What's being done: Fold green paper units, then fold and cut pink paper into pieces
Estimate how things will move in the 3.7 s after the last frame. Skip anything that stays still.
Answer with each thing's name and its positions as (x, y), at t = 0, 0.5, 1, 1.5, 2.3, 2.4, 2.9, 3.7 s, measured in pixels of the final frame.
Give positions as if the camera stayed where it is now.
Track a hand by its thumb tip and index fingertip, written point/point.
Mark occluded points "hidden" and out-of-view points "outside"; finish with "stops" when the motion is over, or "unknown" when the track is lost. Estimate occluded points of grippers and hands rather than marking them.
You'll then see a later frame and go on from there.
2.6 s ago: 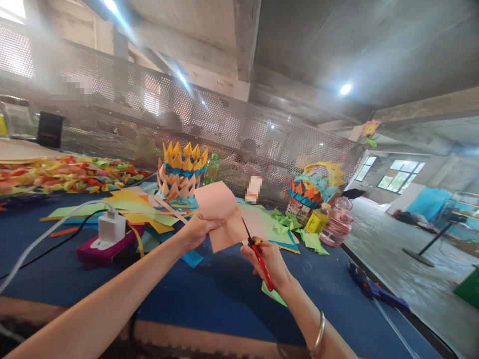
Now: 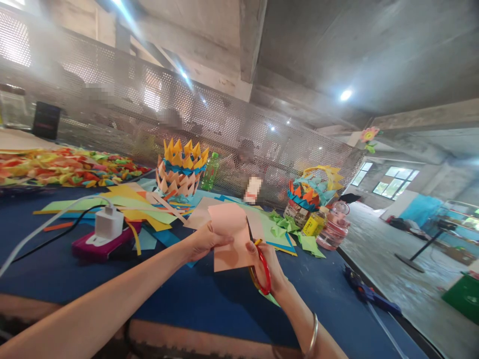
pink paper sheet: (232, 235) (227, 227) (224, 231) (221, 229) (224, 234) (224, 234) (227, 237) (225, 239)
left hand: (236, 240)/(240, 224) (227, 214)/(227, 210) (228, 218)/(226, 214) (221, 211)/(220, 205) (228, 216)/(225, 209) (228, 216)/(226, 209) (232, 219)/(230, 212) (232, 220)/(229, 214)
right hand: (246, 241)/(255, 260) (243, 245)/(254, 261) (240, 249)/(251, 262) (238, 251)/(251, 263) (239, 249)/(247, 265) (238, 249)/(247, 264) (241, 246)/(249, 260) (240, 245)/(247, 263)

